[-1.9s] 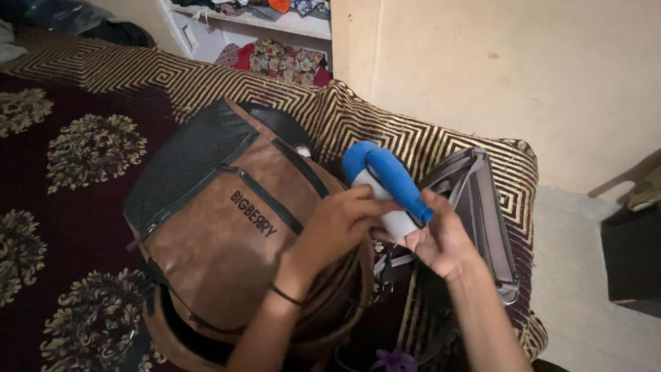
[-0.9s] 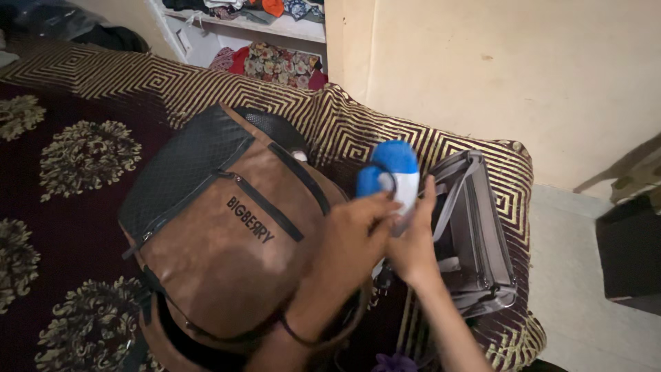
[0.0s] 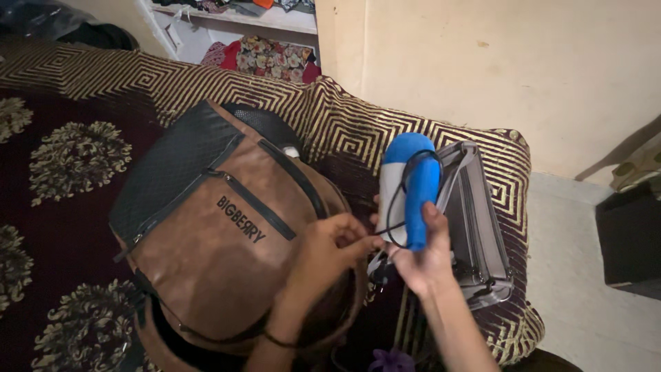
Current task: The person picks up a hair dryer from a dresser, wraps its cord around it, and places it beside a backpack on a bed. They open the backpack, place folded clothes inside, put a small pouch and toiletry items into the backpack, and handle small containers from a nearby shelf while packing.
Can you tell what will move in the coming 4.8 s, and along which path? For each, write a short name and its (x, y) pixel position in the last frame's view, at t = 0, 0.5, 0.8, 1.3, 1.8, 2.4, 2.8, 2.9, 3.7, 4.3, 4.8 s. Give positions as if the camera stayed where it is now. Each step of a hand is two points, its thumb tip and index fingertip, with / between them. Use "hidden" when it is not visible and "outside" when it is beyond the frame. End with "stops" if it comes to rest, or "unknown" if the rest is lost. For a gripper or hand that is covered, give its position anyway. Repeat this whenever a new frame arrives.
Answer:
blue and white hair dryer: (410, 188) (392, 225) (422, 194) (468, 168) (437, 219) (394, 208) (404, 192) (404, 190) (428, 194) (404, 210) (439, 209)
left hand: (378, 243)/(367, 241) (351, 185)/(345, 194) (410, 193)/(396, 197) (430, 247)/(434, 240) (375, 212)/(372, 203) (384, 188)/(385, 180) (398, 260)/(412, 238) (404, 268)/(415, 251) (397, 279)/(352, 217) (387, 249)/(369, 212) (406, 248)/(397, 217)
right hand: (434, 203)/(388, 192) (393, 276)/(414, 189) (401, 246)/(469, 166) (479, 174)/(448, 172) (463, 233)/(417, 208) (375, 241)/(420, 193) (410, 216)/(429, 191) (427, 211)/(423, 192) (434, 205)/(433, 198) (419, 231)/(417, 203) (448, 230)/(440, 213)

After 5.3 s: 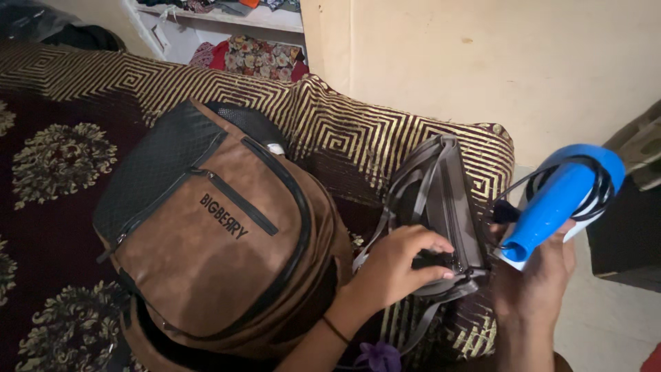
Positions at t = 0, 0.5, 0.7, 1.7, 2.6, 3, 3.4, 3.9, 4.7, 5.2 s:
blue and white hair dryer: (560, 200) (546, 211) (545, 210) (541, 211) (536, 216) (567, 215) (544, 198) (547, 199) (436, 192) (426, 194)
grey handbag: (440, 215) (439, 213) (434, 215) (440, 223) (434, 221) (436, 221) (429, 222) (431, 231) (410, 237) (415, 231)
left hand: (453, 277)/(449, 250) (442, 261)/(442, 253) (444, 261)/(447, 254) (445, 198)/(433, 172) (433, 152)/(426, 132) (443, 163)/(430, 143) (428, 181)/(424, 165) (406, 194)/(431, 170) (402, 199)/(416, 166) (410, 182)/(442, 123)
right hand: (561, 225)/(539, 217) (553, 234)/(526, 221) (551, 228)/(529, 212) (550, 222)/(522, 210) (549, 228)/(517, 219) (571, 229)/(536, 214) (555, 212)/(522, 194) (537, 210)/(536, 206) (423, 226)/(461, 179) (422, 220)/(438, 178)

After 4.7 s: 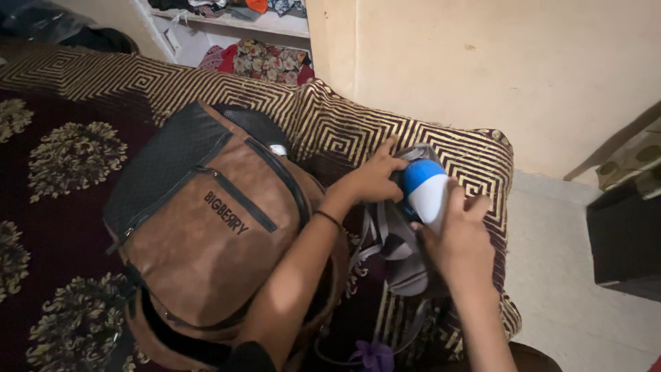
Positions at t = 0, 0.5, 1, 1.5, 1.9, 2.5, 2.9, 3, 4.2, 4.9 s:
blue and white hair dryer: (426, 192) (418, 195) (419, 194) (421, 193) (419, 190) (430, 200) (440, 209) (440, 209) hidden hidden
grey handbag: (405, 238) (409, 231) (413, 232) (416, 231) (415, 229) (417, 230) (416, 215) stops
left hand: (397, 200)/(411, 169) (405, 184)/(436, 127) (407, 174)/(379, 127) (408, 177)/(385, 135) (408, 176)/(389, 139) (420, 177)/(400, 147) (583, 160)/(577, 149) (627, 156)/(619, 146) outside unknown
right hand: (415, 226)/(453, 181) (416, 221)/(432, 181) (420, 229)/(428, 177) (415, 211)/(439, 192) (421, 214)/(428, 202) (421, 203)/(422, 201) (575, 169)/(577, 160) (615, 164)/(616, 156) outside unknown

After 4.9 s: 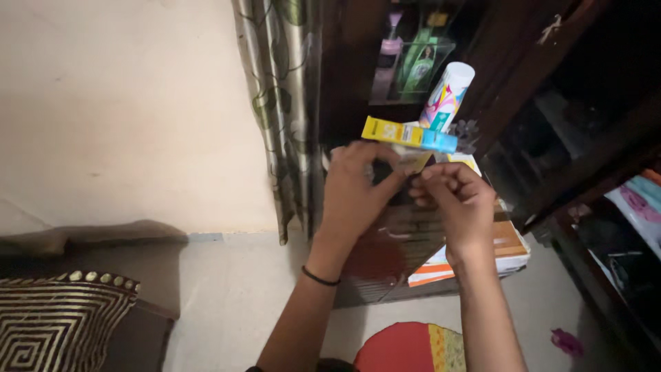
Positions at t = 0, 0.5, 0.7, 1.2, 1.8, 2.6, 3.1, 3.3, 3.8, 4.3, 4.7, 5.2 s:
yellow and blue tube: (409, 135) (399, 133) (397, 138) (396, 136) (172, 232) outside outside outside outside outside outside outside
small clear bottle: (368, 158) (368, 158) (365, 155) (356, 149) (132, 237) outside outside outside hidden hidden hidden hidden
left hand: (405, 171)/(393, 157) (391, 170)/(356, 126) (368, 167)/(361, 139) (364, 154)/(339, 138) (155, 233)/(125, 212) outside outside outside outside outside outside outside
right hand: (430, 176)/(426, 173) (406, 156)/(415, 125) (405, 157)/(412, 127) (401, 137)/(392, 140) (161, 256)/(162, 233) outside outside outside outside outside outside outside

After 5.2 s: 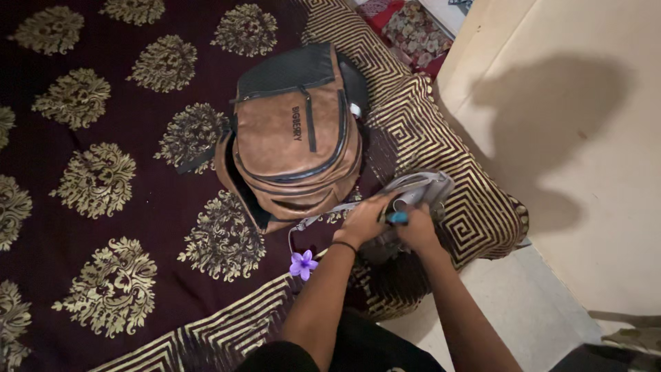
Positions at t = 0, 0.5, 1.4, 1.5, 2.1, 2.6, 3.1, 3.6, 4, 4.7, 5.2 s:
left hand: (390, 226)/(398, 190) (393, 227)/(396, 190) (393, 228)/(398, 198) (393, 227)/(398, 203) (391, 218)/(399, 198) (516, 197)/(516, 190) outside outside unknown
right hand: (400, 220)/(399, 210) (401, 229)/(400, 224) (391, 235)/(391, 230) (392, 232)/(395, 229) (398, 224)/(398, 218) (510, 203)/(509, 195) outside outside outside outside outside

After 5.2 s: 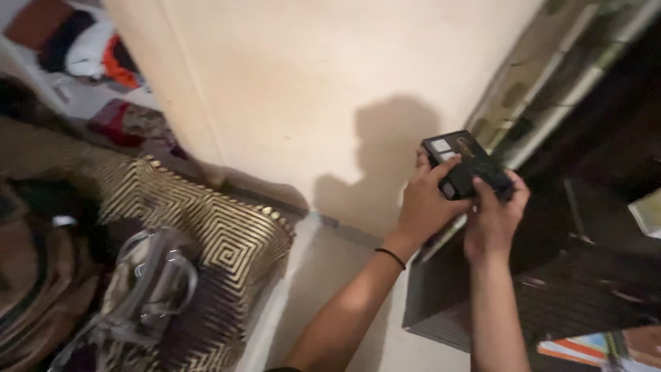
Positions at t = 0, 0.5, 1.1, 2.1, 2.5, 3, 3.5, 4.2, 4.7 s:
black box with white labels: (465, 165) (239, 180) (139, 243) (118, 288) (127, 275) (105, 268) (96, 272) (104, 271) (108, 276)
left hand: (472, 204)/(458, 155) (265, 206)/(246, 170) (125, 251)/(121, 245) (126, 290)/(137, 272) (140, 288)/(131, 267) (139, 293)/(136, 263) (120, 297)/(130, 272) (128, 283)/(130, 282) (127, 294)/(145, 273)
right hand: (480, 180)/(511, 170) (261, 198)/(314, 176) (161, 251)/(202, 215) (121, 269)/(145, 248) (128, 270)/(141, 256) (112, 275)/(128, 247) (104, 292)/(120, 254) (129, 283)/(149, 251) (116, 303)/(134, 263)

